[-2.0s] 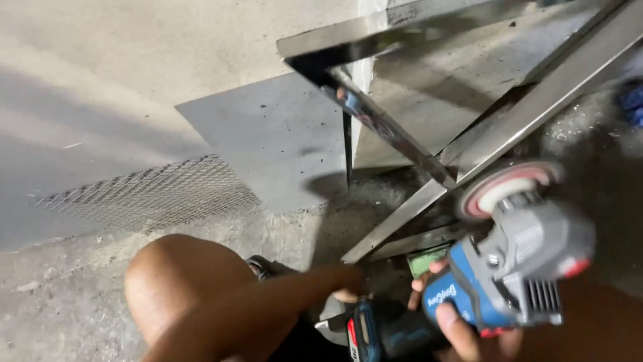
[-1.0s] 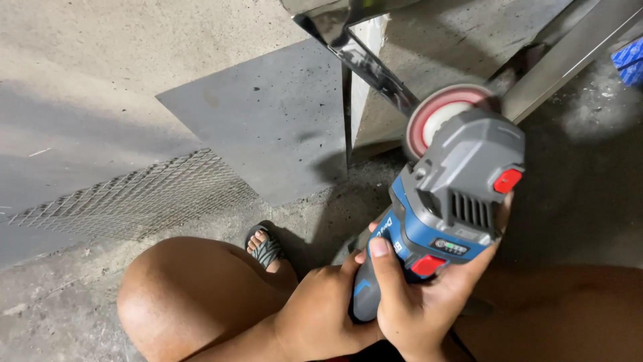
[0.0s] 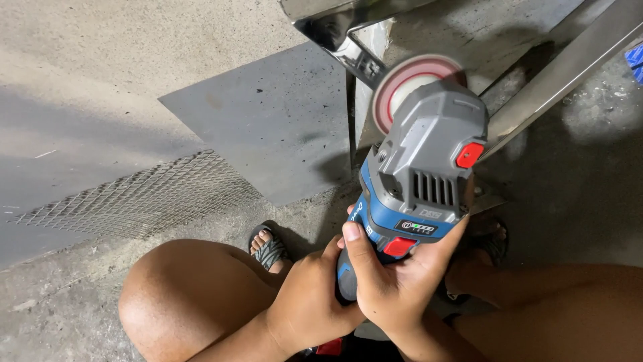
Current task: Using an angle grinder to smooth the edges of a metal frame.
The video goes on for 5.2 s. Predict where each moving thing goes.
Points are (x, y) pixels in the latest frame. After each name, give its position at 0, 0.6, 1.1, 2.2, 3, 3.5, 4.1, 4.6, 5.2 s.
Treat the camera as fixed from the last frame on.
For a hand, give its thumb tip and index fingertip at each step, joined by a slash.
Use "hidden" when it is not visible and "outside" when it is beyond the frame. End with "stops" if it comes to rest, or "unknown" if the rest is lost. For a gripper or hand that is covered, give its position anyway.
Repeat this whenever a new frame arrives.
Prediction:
blue and grey angle grinder: (404, 188) (411, 187) (406, 183) (415, 180) (406, 174) (417, 178) (423, 181) (407, 176) (411, 177)
right hand: (353, 231)/(435, 178) (358, 228)/(460, 174) (351, 227)/(451, 172) (358, 221)/(459, 174) (351, 220)/(469, 164) (361, 220)/(473, 167) (375, 221)/(468, 173) (357, 221)/(465, 160) (362, 220)/(472, 164)

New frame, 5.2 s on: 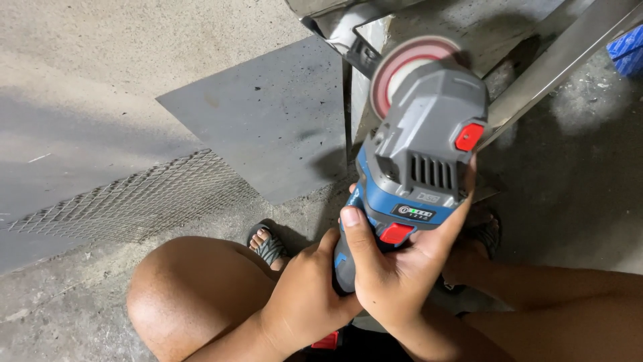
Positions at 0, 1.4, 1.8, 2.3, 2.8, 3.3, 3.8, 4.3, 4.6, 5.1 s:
blue and grey angle grinder: (403, 173) (393, 176) (393, 178) (388, 176) (402, 183) (391, 181) (389, 180) (396, 178) (388, 176) (396, 179)
left hand: (363, 295)/(347, 248) (349, 291)/(335, 246) (350, 291)/(336, 247) (351, 291)/(335, 247) (350, 295)/(334, 250) (355, 289)/(334, 247) stops
right hand: (354, 215)/(459, 156) (396, 222)/(448, 164) (394, 222)/(401, 166) (381, 219)/(399, 165) (396, 220)/(405, 169) (390, 219)/(386, 166) (387, 219)/(387, 164) (392, 216)/(397, 166) (384, 214)/(392, 159) (392, 219)/(398, 165)

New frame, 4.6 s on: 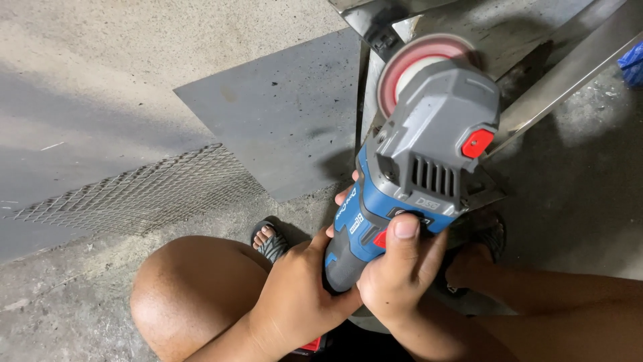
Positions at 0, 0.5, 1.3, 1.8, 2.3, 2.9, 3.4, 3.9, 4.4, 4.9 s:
blue and grey angle grinder: (403, 178) (411, 182) (406, 181) (392, 173) (402, 177) (400, 175) (396, 173) (393, 168) (405, 176) (394, 173)
left hand: (359, 288)/(341, 246) (361, 293)/(339, 249) (359, 293)/(339, 247) (354, 289)/(335, 242) stops
right hand: (400, 217)/(408, 161) (407, 222)/(413, 168) (402, 225)/(411, 167) (390, 218)/(399, 158) (400, 220)/(408, 164) (397, 220)/(404, 161) (391, 216)/(395, 157) (390, 215)/(396, 152) (402, 217)/(408, 161) (395, 219)/(392, 156)

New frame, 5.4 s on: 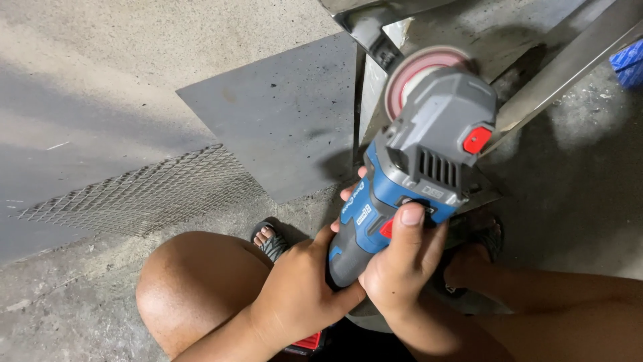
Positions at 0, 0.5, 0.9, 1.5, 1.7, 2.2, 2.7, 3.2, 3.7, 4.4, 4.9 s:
blue and grey angle grinder: (407, 171) (422, 181) (430, 187) (427, 179) (428, 182) (429, 181) (420, 171) (438, 190) (435, 189) (459, 216) (440, 215)
left hand: (361, 286)/(340, 238) (372, 292)/(352, 241) (379, 295)/(361, 249) (380, 290)/(357, 240) (378, 293)/(360, 242) (378, 293)/(361, 242) (374, 287)/(354, 240) (382, 299)/(370, 250) (386, 299)/(374, 256) (404, 315)/(399, 271) (399, 302)/(392, 259)
right hand: (409, 209)/(410, 158) (432, 219)/(424, 169) (441, 222)/(432, 177) (438, 219)/(437, 167) (441, 223)/(438, 172) (436, 217)/(438, 174) (450, 224)/(419, 163) (452, 224)/(441, 182) (446, 221)/(447, 179) (481, 242)/(462, 203) (444, 242)/(449, 201)

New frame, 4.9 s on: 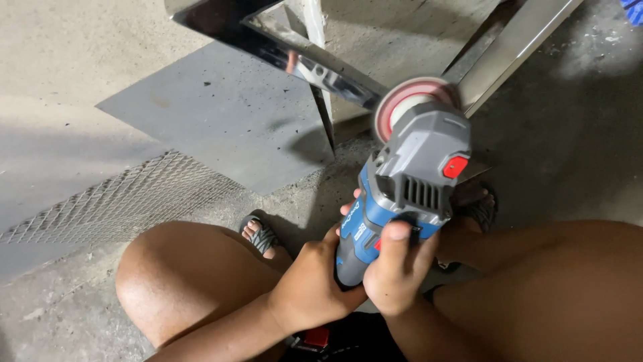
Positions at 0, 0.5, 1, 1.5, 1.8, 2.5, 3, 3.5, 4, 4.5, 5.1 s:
right hand: (397, 225)/(405, 178) (389, 230)/(408, 181) (408, 225)/(403, 179) (406, 222)/(398, 175) (408, 226)/(393, 174) (405, 219)/(402, 172) (395, 221)/(389, 171) (408, 218)/(395, 174) (402, 221)/(392, 171) (409, 219)/(395, 175) (401, 220)/(396, 175)

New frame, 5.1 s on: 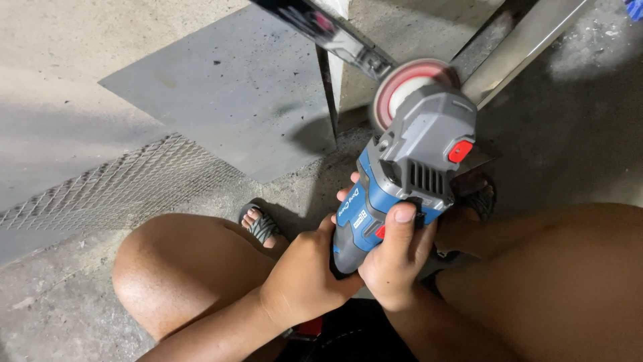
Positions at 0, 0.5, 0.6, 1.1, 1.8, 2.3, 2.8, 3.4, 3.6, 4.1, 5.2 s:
right hand: (402, 208)/(396, 163) (396, 210)/(391, 163) (400, 209)/(397, 164) (410, 206)/(401, 164) (407, 211)/(394, 163) (403, 204)/(402, 163) (398, 206)/(394, 162) (397, 207)/(393, 158) (401, 206)/(398, 158) (406, 204)/(414, 160) (404, 205)/(395, 158)

